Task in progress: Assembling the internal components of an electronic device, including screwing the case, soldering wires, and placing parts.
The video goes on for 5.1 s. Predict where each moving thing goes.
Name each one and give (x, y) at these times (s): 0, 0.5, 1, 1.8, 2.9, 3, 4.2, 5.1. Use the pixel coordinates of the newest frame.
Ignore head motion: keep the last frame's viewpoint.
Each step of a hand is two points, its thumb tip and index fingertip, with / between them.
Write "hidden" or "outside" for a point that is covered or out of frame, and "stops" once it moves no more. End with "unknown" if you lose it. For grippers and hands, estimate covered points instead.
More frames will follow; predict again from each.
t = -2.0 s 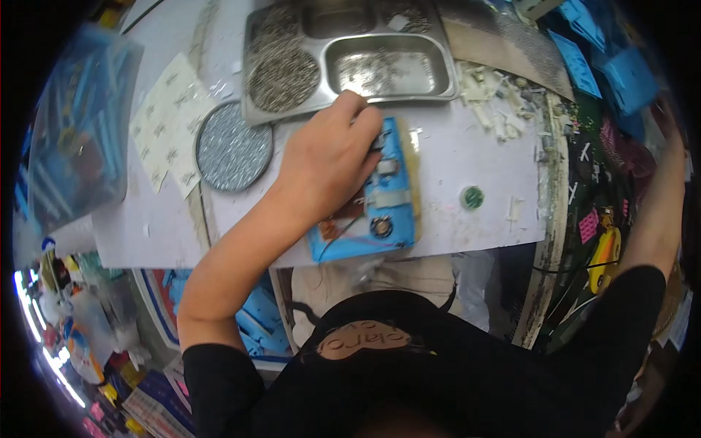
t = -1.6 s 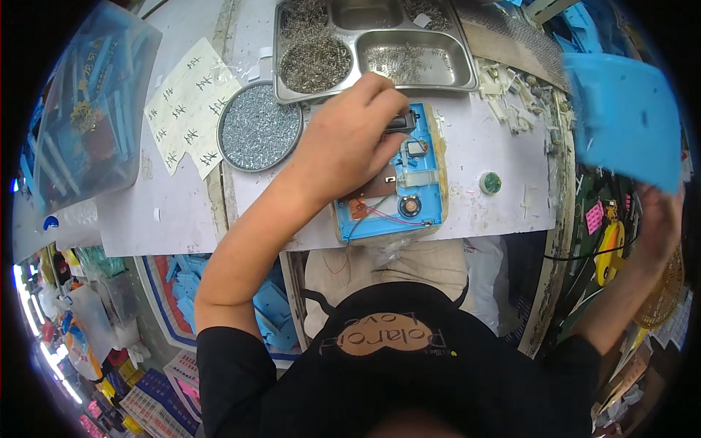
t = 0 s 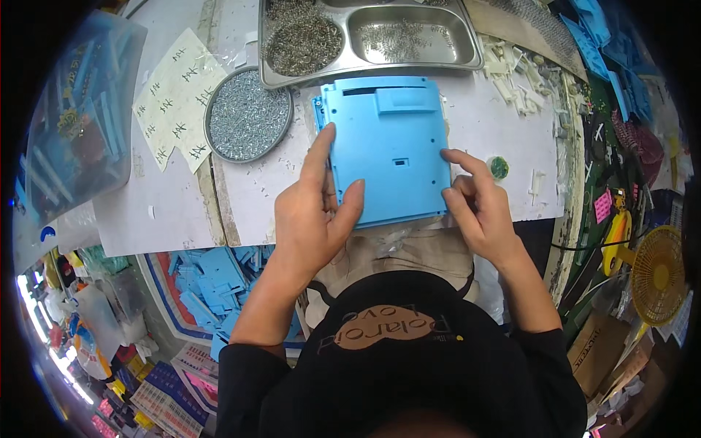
blue plastic back cover: (387, 150) (375, 157) (377, 153) stops
left hand: (356, 187)/(323, 130) (347, 193)/(317, 152) (354, 229)/(326, 153) (250, 131)/(244, 136) (286, 147)/(285, 149) (295, 153)/(295, 156) (324, 112)/(310, 123) (423, 190)/(419, 182)
right hand: (445, 192)/(444, 152) (429, 190)/(413, 147) (433, 189)/(417, 146) (254, 106)/(255, 98) (424, 77)/(425, 67) (421, 83)/(420, 70) (448, 124)/(444, 115) (430, 150)/(427, 137)

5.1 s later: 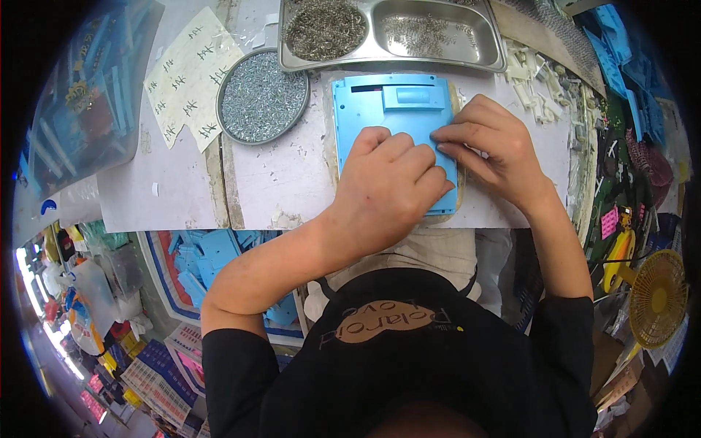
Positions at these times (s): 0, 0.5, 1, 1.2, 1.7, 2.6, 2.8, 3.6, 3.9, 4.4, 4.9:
grey electric screwdriver: hidden hidden outside (576, 70) (631, 237) (603, 249) (594, 253) (599, 221) (586, 172) (556, 33) (598, 124)
left hand: (436, 187)/(434, 178) (323, 135)/(315, 123) (250, 100)/(244, 102) (351, 162)/(338, 153) (418, 213)/(411, 201) (379, 188)/(358, 196) (401, 179)/(384, 180) (402, 187)/(391, 187) (402, 188)/(391, 188) (402, 190)/(394, 189) (383, 177)/(391, 164)
right hand: (447, 147)/(445, 134) (545, 51)/(545, 31) unknown

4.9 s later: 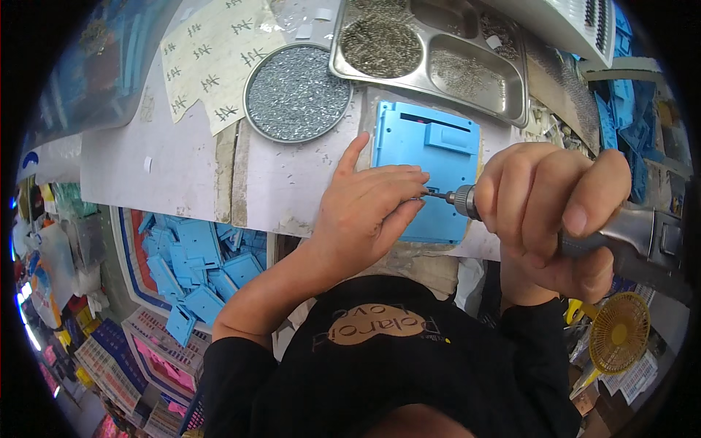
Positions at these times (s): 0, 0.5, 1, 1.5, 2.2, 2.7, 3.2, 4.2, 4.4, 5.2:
blue plastic back cover: (429, 168) (429, 168) (429, 168) (429, 168) (429, 168) (429, 168) (429, 168) (429, 168) (429, 168) (418, 178)
grey electric screwdriver: (616, 235) (579, 114) (509, 44) (524, 79) (559, 226) (529, 241) (504, 245) (535, 288) (622, 249) (616, 271)
left hand: (407, 204)/(420, 194) (318, 120)/(312, 107) (299, 98)/(296, 96) (314, 107)/(307, 106) (371, 187)/(367, 183) (324, 186)/(311, 187) (363, 214)/(350, 213) (374, 188)/(389, 169) (429, 202)/(444, 179) (433, 158)/(441, 125)
right hand: (603, 289)/(577, 217) (558, 95)/(511, 69) (418, 41)/(419, 55) (413, 70)/(426, 86) (567, 245)/(486, 182) (426, 231)/(417, 189) (371, 253)/(388, 209) (425, 291)/(428, 252) (590, 219)/(582, 192) (582, 238)/(572, 221)

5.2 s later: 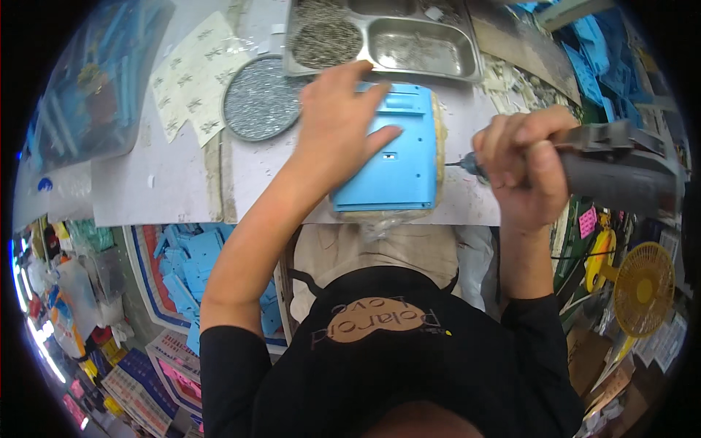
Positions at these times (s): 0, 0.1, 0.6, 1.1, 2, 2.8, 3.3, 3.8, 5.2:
blue plastic back cover: (387, 151) (377, 161) (185, 289) hidden hidden hidden hidden hidden hidden
blue device housing with circuit board: (383, 207) (380, 209) (187, 291) hidden hidden hidden hidden hidden hidden
grey electric screwdriver: (597, 175) (623, 173) (609, 81) (616, 94) hidden hidden hidden hidden hidden
blue device housing with circuit board: hidden hidden hidden hidden (372, 163) (387, 143) (381, 142) stops
left hand: (395, 129)/(394, 96) (397, 120)/(395, 88) (179, 289)/(179, 304) unknown
right hand: (539, 147)/(523, 134) (594, 146)/(566, 120) (567, 65)/(552, 55) (569, 72)/(560, 64) (417, 133)/(409, 112) (456, 186)/(478, 143) (375, 223)/(372, 198) (360, 221)/(361, 202) outside

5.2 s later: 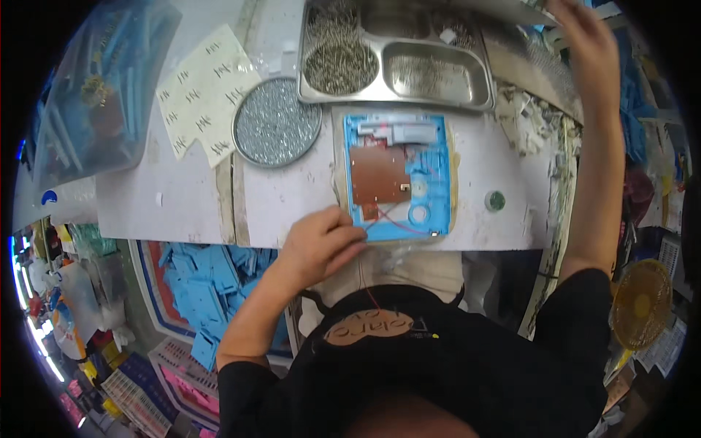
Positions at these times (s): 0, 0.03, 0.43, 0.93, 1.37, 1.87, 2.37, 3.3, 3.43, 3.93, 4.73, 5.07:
small round black speaker: (511, 46) (511, 46) (420, 213) stops
white plastic slider with peg: hidden hidden hidden hidden (521, 144) (531, 165) (457, 242) (501, 237) (500, 236) (453, 193) (423, 187) (434, 189)
small metal coil spring: hidden hidden hidden hidden hidden (473, 71) (406, 234) (471, 234) (470, 232) (424, 190) hidden hidden
left hand: (358, 246)/(362, 234) (358, 246)/(361, 235) (356, 247)/(360, 234) (355, 247)/(357, 236) (395, 174)/(393, 164) (478, 78)/(477, 70) (397, 232)/(391, 227) (429, 189)/(430, 180) (428, 196)/(430, 188) (404, 172)/(401, 165) (405, 174)/(401, 169) (400, 179)/(397, 171)
right hand: (547, 3)/outside (533, 44)/(529, 33) (428, 213)/(423, 204) (438, 217)/(437, 196) (513, 146)/(522, 138) (528, 182)/(534, 161) (452, 255)/(460, 230) (488, 252)/(495, 227) (487, 250)/(495, 224) (457, 206)/(461, 187) (426, 200)/(426, 185) (553, 179)/(555, 163)

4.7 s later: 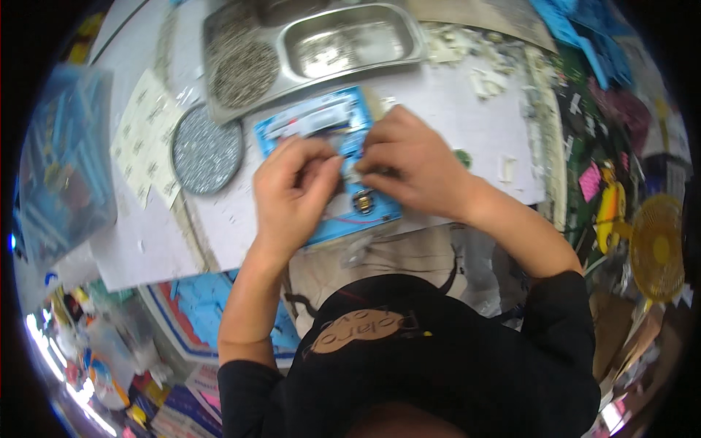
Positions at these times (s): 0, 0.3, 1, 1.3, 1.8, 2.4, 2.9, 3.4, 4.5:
small grey cylindrical part: hidden (537, 115) (467, 144) (496, 139) (513, 142) (468, 158) (428, 194) (409, 201) (398, 229)
tiny metal spring: hidden hidden hidden hidden hidden (446, 137) (404, 213) (396, 211) (389, 228)
left hand: (338, 163)/(330, 159) (333, 170)/(326, 163) (447, 163)/(464, 148) (452, 28)/(442, 21) outside (435, 143)/(437, 128) (394, 221)/(388, 192) (392, 224)/(383, 193) (378, 231)/(375, 222)
right hand: (373, 182)/(367, 167) (528, 120)/(526, 101) (468, 162)/(466, 131) (493, 157)/(488, 118) (509, 160)/(508, 124) (474, 171)/(465, 148) (434, 212)/(421, 167) (413, 221)/(401, 184) (420, 244)/(412, 231)

